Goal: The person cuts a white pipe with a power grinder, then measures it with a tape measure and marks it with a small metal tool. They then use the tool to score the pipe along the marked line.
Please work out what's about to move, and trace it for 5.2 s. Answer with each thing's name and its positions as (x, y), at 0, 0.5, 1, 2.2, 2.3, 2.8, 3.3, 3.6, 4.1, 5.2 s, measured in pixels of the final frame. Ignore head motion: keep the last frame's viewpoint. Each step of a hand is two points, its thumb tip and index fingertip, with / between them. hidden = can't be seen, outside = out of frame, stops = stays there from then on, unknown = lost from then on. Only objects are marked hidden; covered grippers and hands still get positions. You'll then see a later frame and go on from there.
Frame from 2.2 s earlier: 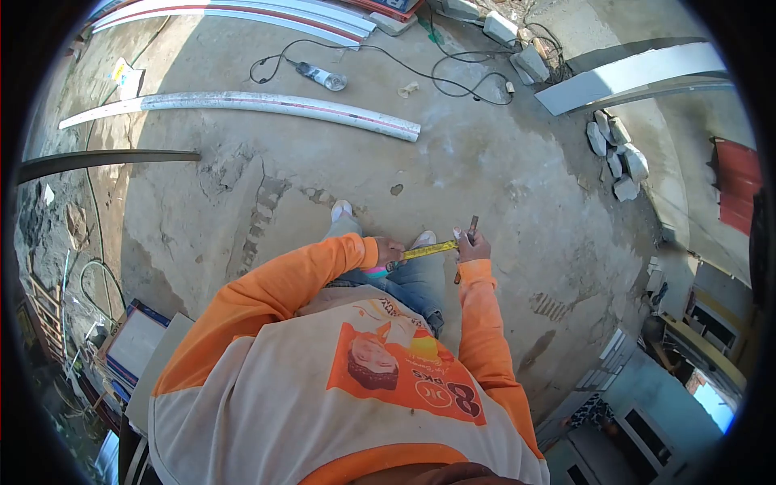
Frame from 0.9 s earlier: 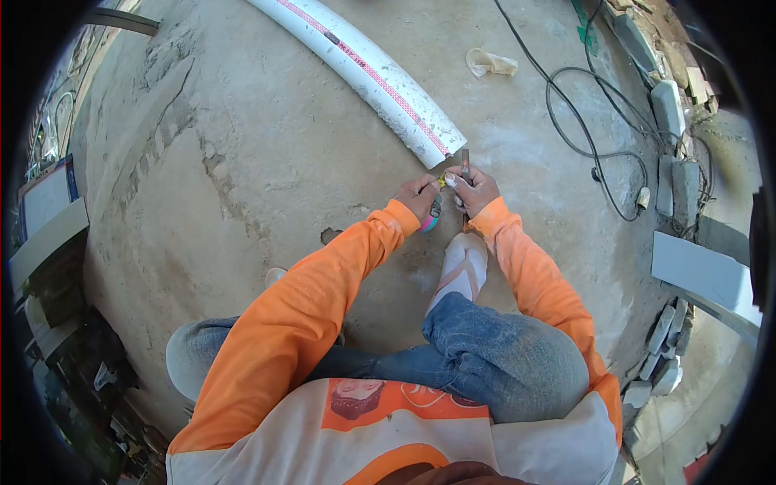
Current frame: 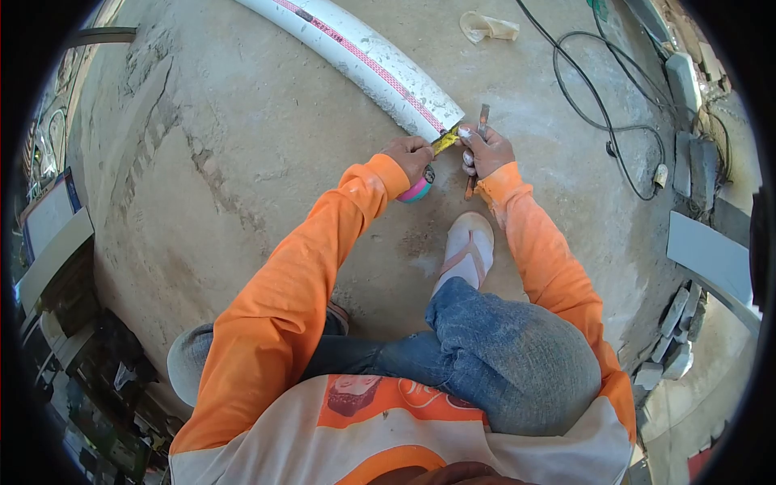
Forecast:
small flat metal blade tool: (479, 141) (486, 139) (482, 139) (479, 130) (471, 126) (453, 130) stops
left hand: (430, 148)/(431, 156) (428, 148)/(428, 156) (425, 148)/(425, 157) (421, 148)/(423, 158) (418, 150)/(420, 158) stops
right hand: (462, 127)/(459, 129) (470, 121)/(467, 122) (466, 122)/(463, 123) (481, 131)/(477, 122) (472, 131)/(467, 127) (453, 141)/(454, 132) stops

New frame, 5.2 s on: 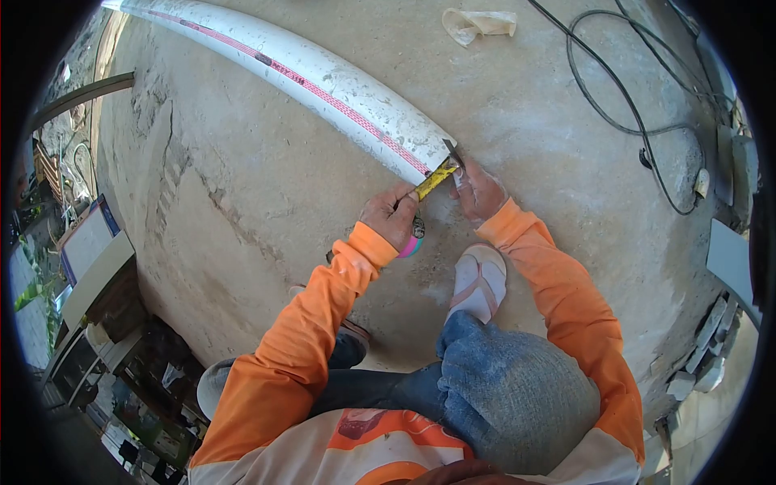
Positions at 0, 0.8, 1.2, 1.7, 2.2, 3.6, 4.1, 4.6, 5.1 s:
small flat metal blade tool: (460, 162) (460, 161) (453, 157) (492, 168) (468, 168) (448, 152) stops
left hand: (412, 194)/(417, 202) (413, 193)/(418, 201) (412, 193)/(417, 201) (414, 208)/(416, 213) (414, 206)/(365, 173) (391, 118)/(361, 127) stops
right hand: (457, 174)/(455, 164) (456, 173)/(455, 160) (451, 169)/(451, 160) (489, 174)/(483, 169) (469, 174)/(467, 164) (451, 166)/(457, 166) (451, 164)/(457, 164) (449, 165)/(453, 159) (450, 168)/(452, 159)

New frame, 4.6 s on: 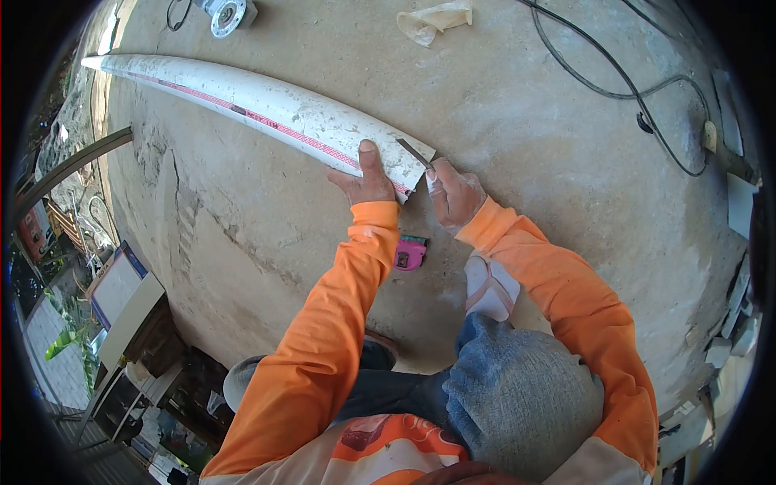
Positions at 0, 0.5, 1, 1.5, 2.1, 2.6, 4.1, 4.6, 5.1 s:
long white pipe with red stripe: (276, 107) (277, 108) (278, 106) (275, 107) (276, 107) (277, 109) (274, 108) (271, 108) (262, 118)
small flat metal blade tool: (423, 160) (425, 163) (423, 163) (448, 183) (423, 166) (433, 172) (423, 164) (421, 165) (429, 161)
right hand: (429, 175)/(434, 168) (431, 178)/(433, 169) (429, 178)/(433, 171) (450, 195)/(455, 189) (430, 180)/(438, 177) (437, 188)/(445, 185) (425, 176)/(432, 172) (424, 178)/(432, 173) (435, 180)/(442, 176)

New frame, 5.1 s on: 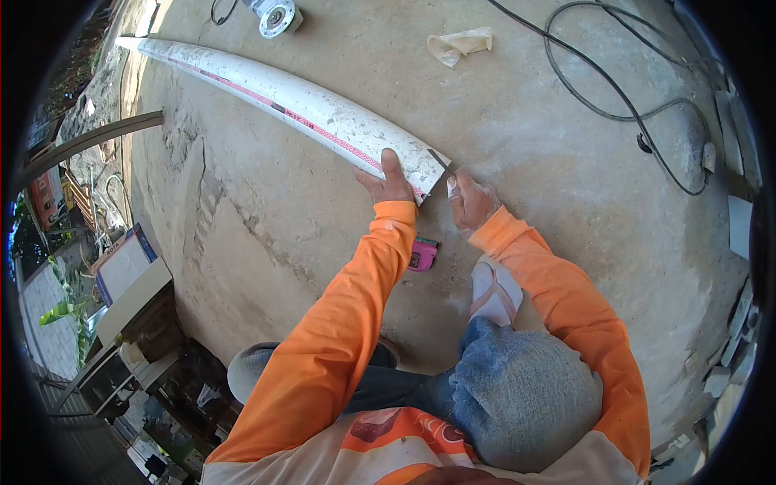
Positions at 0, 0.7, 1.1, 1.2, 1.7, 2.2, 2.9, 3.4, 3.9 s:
long white pipe with red stripe: (309, 109) (324, 102) (327, 103) (323, 103) (262, 134) (256, 181) (218, 206) stops
small flat metal blade tool: (445, 167) (439, 170) (439, 171) (440, 173) (541, 166) (490, 188) (485, 117) outside (396, 7)
left hand: (386, 148)/(356, 152) (386, 149)/(361, 153) (386, 149)/(361, 155) (387, 148)/(359, 157) (379, 158)/(350, 156) (361, 188)/(365, 174) (268, 188)/(268, 193) (227, 209)/(225, 206) (225, 187)/(226, 183)
right hand: (449, 184)/(456, 182) (441, 182)/(447, 179) (441, 182)/(448, 180) (445, 188)/(451, 187) (525, 177)/(524, 184) (481, 194)/(482, 200) (480, 131)/(494, 128) (540, 20)/(555, 18) (452, 38)/(458, 28)

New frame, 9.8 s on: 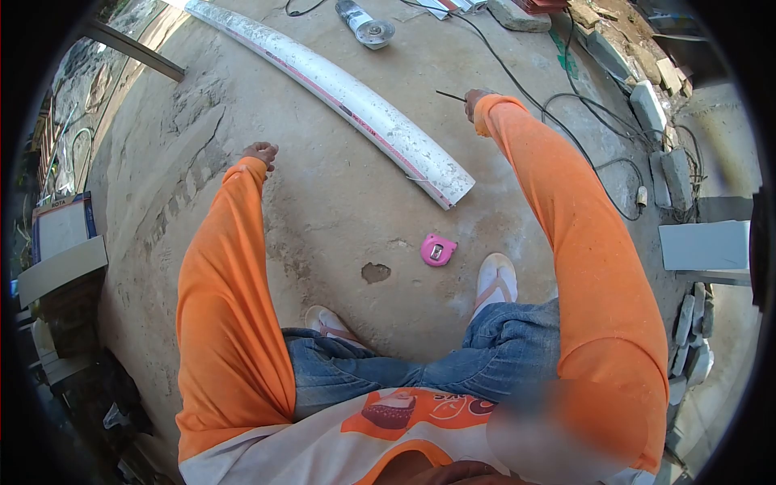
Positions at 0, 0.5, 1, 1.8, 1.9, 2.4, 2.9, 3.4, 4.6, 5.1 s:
long white pipe with red stripe: (341, 92) (341, 92) (341, 92) (341, 92) (341, 92) (341, 92) (341, 92) (249, 134) (274, 174) (310, 214)
pink tape measure: (438, 251) (438, 251) (438, 251) (438, 251) (438, 251) (438, 251) (438, 251) (438, 251) (433, 240) (442, 177)
small flat metal blade tool: (455, 97) (459, 98) (455, 104) (452, 104) (452, 103) (449, 107) (440, 139) (347, 204) (407, 239) (426, 164)
left hand: (277, 141)/(269, 143) (279, 143)/(270, 143) (277, 147)/(268, 148) (277, 146)/(269, 146) (277, 146)/(270, 145) (279, 145)/(271, 144) (365, 179)/(345, 182) (330, 227)/(307, 229) (356, 262)/(323, 271) (373, 367)/(351, 367)
right hand: (487, 118)/(485, 112) (478, 121)/(477, 114) (483, 130)/(480, 123) (478, 129)/(476, 123) (479, 129)/(477, 123) (482, 133)/(477, 128) (438, 145)/(442, 150) (348, 214)/(351, 222) (444, 248)/(426, 221) (440, 192)/(436, 157)

